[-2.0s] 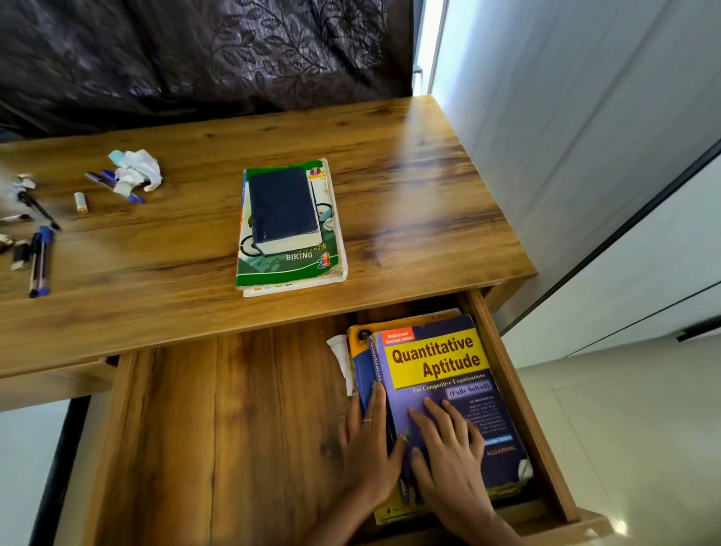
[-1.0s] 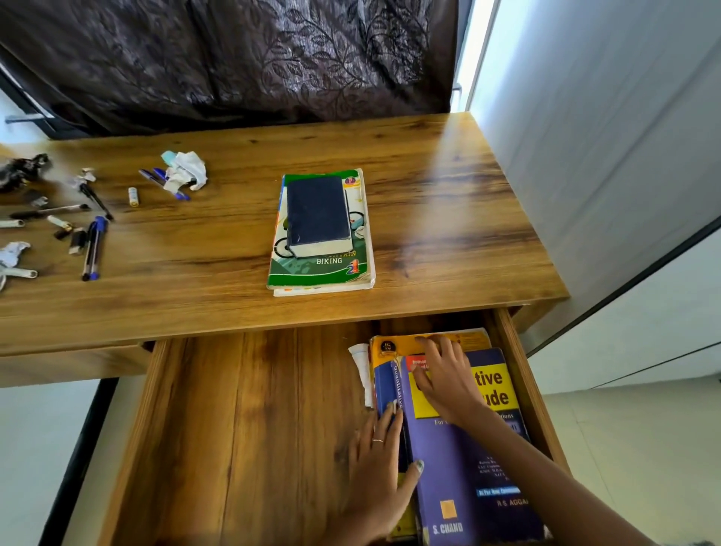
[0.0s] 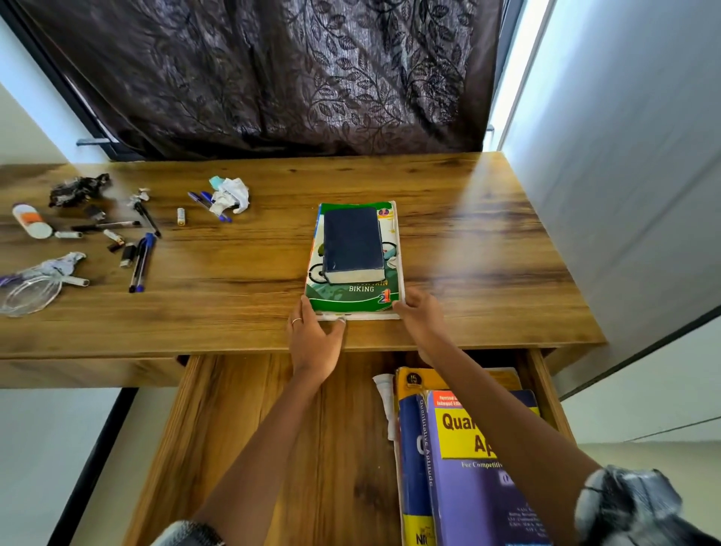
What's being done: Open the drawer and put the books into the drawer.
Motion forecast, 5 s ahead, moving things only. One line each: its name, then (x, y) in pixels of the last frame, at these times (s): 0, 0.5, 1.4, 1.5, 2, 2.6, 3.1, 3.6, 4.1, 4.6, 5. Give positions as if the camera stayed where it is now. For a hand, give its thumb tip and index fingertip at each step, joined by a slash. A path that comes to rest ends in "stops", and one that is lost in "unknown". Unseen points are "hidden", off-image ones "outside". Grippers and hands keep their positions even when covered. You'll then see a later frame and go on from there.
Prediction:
green biking notebook stack: (355, 287) (357, 307) (362, 366) (364, 377) (341, 498) (334, 488) (334, 488) (336, 480) (344, 469) (353, 445) (353, 445)
small dark blue book: (353, 242) (355, 261) (353, 317) (355, 326) (338, 479) (325, 491) (354, 477) (356, 478) (362, 467) (361, 462) (371, 469)
left hand: (341, 315)/(302, 293) (342, 341)/(305, 316) (320, 396)/(302, 377) (318, 412)/(305, 390) outside/(287, 543) (280, 514)/(279, 484) (344, 510)/(333, 470) (333, 494)/(293, 458) (351, 495)/(306, 458) (319, 504)/(285, 461) (290, 497)/(281, 458)
right hand: (394, 302)/(392, 293) (400, 326)/(398, 315) (408, 372)/(409, 364) (409, 382)/(410, 374) (390, 537)/(391, 541) (358, 507)/(367, 477) (363, 505)/(383, 459) (363, 496)/(385, 446) (353, 531)/(356, 465) outside/(348, 479) (309, 530)/(307, 469)

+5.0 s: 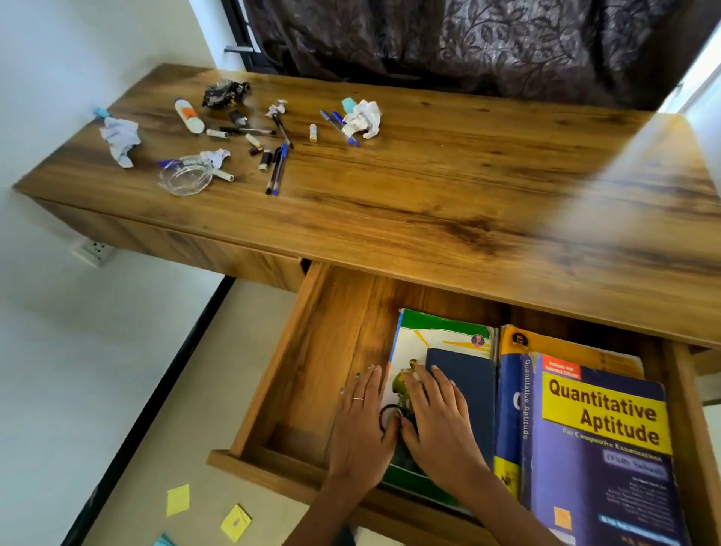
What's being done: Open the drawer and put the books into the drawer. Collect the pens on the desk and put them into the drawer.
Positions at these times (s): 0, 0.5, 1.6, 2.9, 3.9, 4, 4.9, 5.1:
bunch of blue and black pens: (277, 169) (277, 169) (275, 165) (247, 154) (250, 150) (250, 150) (232, 136) (234, 144)
pair of blue pens: (339, 127) (339, 127) (339, 127) (339, 127) (331, 121) (332, 122) (235, 115) (234, 120)
left hand: (400, 401)/(384, 370) (253, 373)/(267, 334) (219, 200)/(222, 163) (244, 127)/(262, 125) (250, 123)/(265, 121) (250, 124)/(265, 122) (234, 103)/(237, 105) (233, 108)/(243, 118)
right hand: (401, 436)/(407, 386) (268, 385)/(273, 340) (256, 178)/(273, 160) (241, 121)/(245, 114) (327, 126)/(338, 117) (327, 127)/(337, 124) (228, 100)/(227, 95) (227, 93)/(242, 82)

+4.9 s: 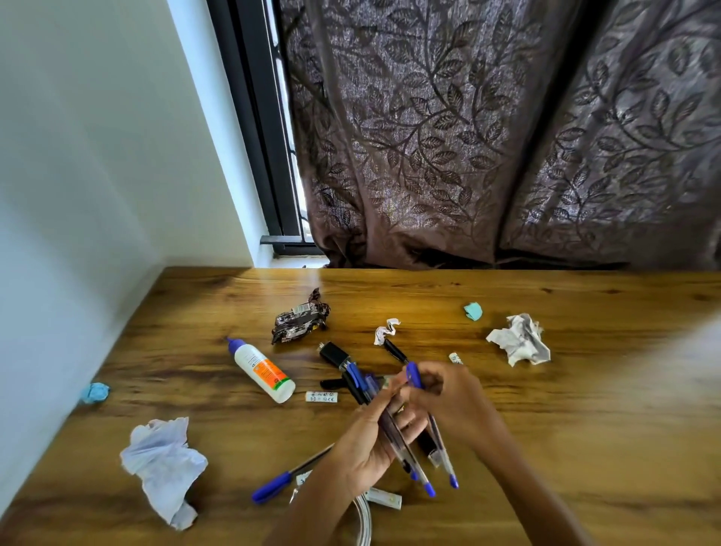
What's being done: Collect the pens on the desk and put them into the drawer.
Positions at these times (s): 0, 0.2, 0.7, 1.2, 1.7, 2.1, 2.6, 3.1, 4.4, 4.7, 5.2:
bunch of blue and black pens: (388, 428) (394, 443) (393, 542) outside (350, 484) (339, 459) (322, 445) (318, 442) outside outside outside
pair of blue pens: (428, 422) (414, 420) (404, 541) outside (359, 481) hidden hidden hidden hidden hidden hidden
black-capped pen: (397, 352) (397, 352) (397, 352) (397, 352) (406, 363) (367, 394) (335, 430) (330, 427) hidden hidden hidden
black-capped pen: (336, 384) (336, 384) (336, 384) (336, 384) (336, 384) (336, 384) (352, 383) (368, 372) outside hidden hidden
left hand: (398, 387)/(413, 395) (402, 397)/(427, 413) outside/(450, 528) (415, 521)/(443, 509) (368, 449)/(386, 428) (350, 425)/(369, 406) (340, 424)/(343, 400) (332, 419)/(338, 397) outside outside outside
right hand: (401, 391)/(396, 382) (392, 376)/(397, 346) (378, 405)/(354, 415) (392, 399)/(370, 411) (427, 382)/(424, 376) (388, 421)/(383, 409) (371, 389)/(369, 388) (389, 376)/(387, 371) outside/(437, 532) outside outside

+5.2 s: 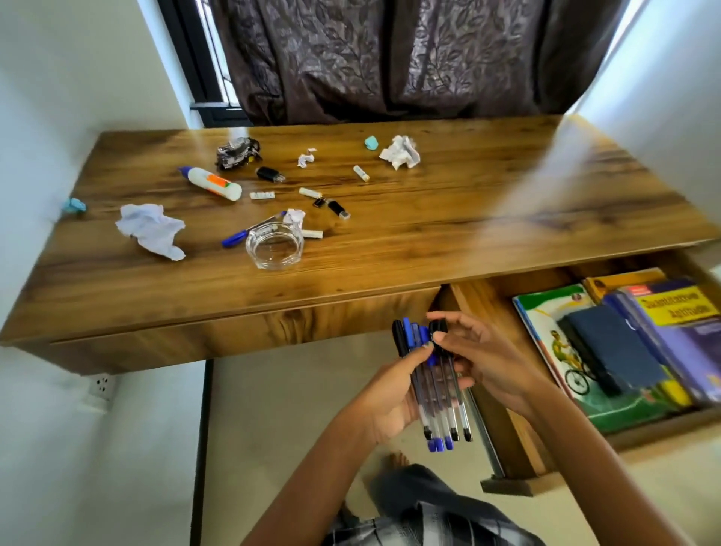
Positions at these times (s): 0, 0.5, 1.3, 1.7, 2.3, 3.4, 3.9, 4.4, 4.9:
bunch of blue and black pens: (431, 383) (553, 382) (537, 397) (537, 391) (530, 397) (543, 409) (533, 413) stops
left hand: (433, 346)/(454, 353) (539, 366)/(546, 366) (524, 389)/(515, 380) (540, 409)/(499, 371) (525, 406)/(509, 364) (502, 376)/(497, 378) (496, 383)/(499, 359) (502, 375)/(499, 377) (504, 378)/(499, 371)
right hand: (434, 337)/(423, 317) (541, 353)/(533, 334) (523, 379)/(509, 359) (532, 382)/(514, 354) (534, 383)/(516, 364) (532, 386)/(509, 363) (538, 423)/(520, 386) (527, 389)/(504, 366) (524, 401)/(506, 364)

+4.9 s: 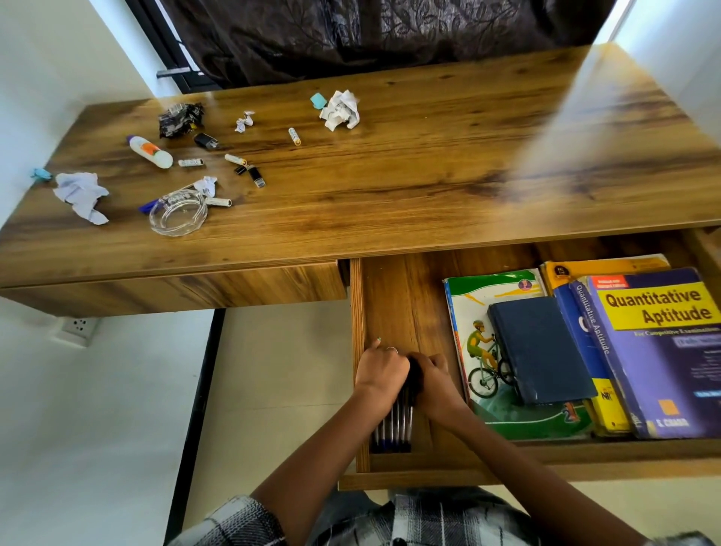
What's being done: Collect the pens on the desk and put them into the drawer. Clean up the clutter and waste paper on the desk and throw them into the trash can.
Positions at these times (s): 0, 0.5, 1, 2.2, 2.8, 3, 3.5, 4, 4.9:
blue-capped pen: (161, 200) (161, 200) (161, 200) (161, 200) (163, 194) (166, 194) (120, 178) (240, 249) (419, 363)
white glue bottle with blue cap: (150, 152) (150, 152) (150, 152) (150, 152) (129, 140) (128, 139) (158, 115) (317, 285) (446, 375)
left hand: (391, 365)/(395, 358) (358, 337)/(360, 304) (298, 337)/(302, 301) (137, 207)/(132, 193) (142, 198)/(147, 199) (147, 200)/(152, 201) (109, 193)/(101, 182) (214, 258)/(215, 246) (404, 336)/(411, 344)
right hand: (413, 393)/(409, 352) (430, 367)/(424, 336) (360, 321)/(362, 296) (151, 156)/(153, 140) (139, 158)/(143, 129) (148, 158)/(150, 135) (196, 155)/(212, 123) (354, 330)/(386, 304) (445, 400)/(467, 373)

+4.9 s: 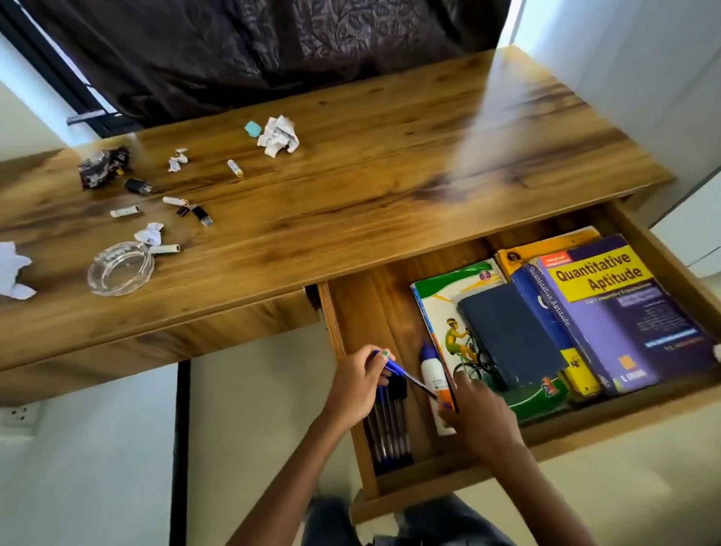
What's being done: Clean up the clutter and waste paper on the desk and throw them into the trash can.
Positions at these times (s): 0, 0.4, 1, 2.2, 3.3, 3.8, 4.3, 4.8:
wooden desk drawer: (513, 349) (513, 349) (513, 349) (514, 343) (501, 273) (481, 257) (476, 249) (476, 249)
blue-capped pen: (406, 375) (419, 402) (412, 413) (410, 385) hidden hidden hidden hidden
white glue bottle with blue cap: (437, 386) (455, 398) (455, 398) (455, 398) (455, 398) hidden hidden hidden
left hand: (386, 351)/(394, 357) (404, 362)/(404, 362) (364, 382)/(347, 349) (474, 485)/(423, 397) (405, 319)/(366, 255) (387, 295)/(371, 250) (387, 289)/(374, 249) (317, 288)/(301, 260)
right hand: (437, 404)/(451, 372) (406, 389)/(396, 362) (413, 384)/(403, 363) (458, 480)/(423, 399) (408, 339)/(410, 271) (392, 282)/(402, 259) (392, 267)/(399, 255) (330, 290)/(321, 265)

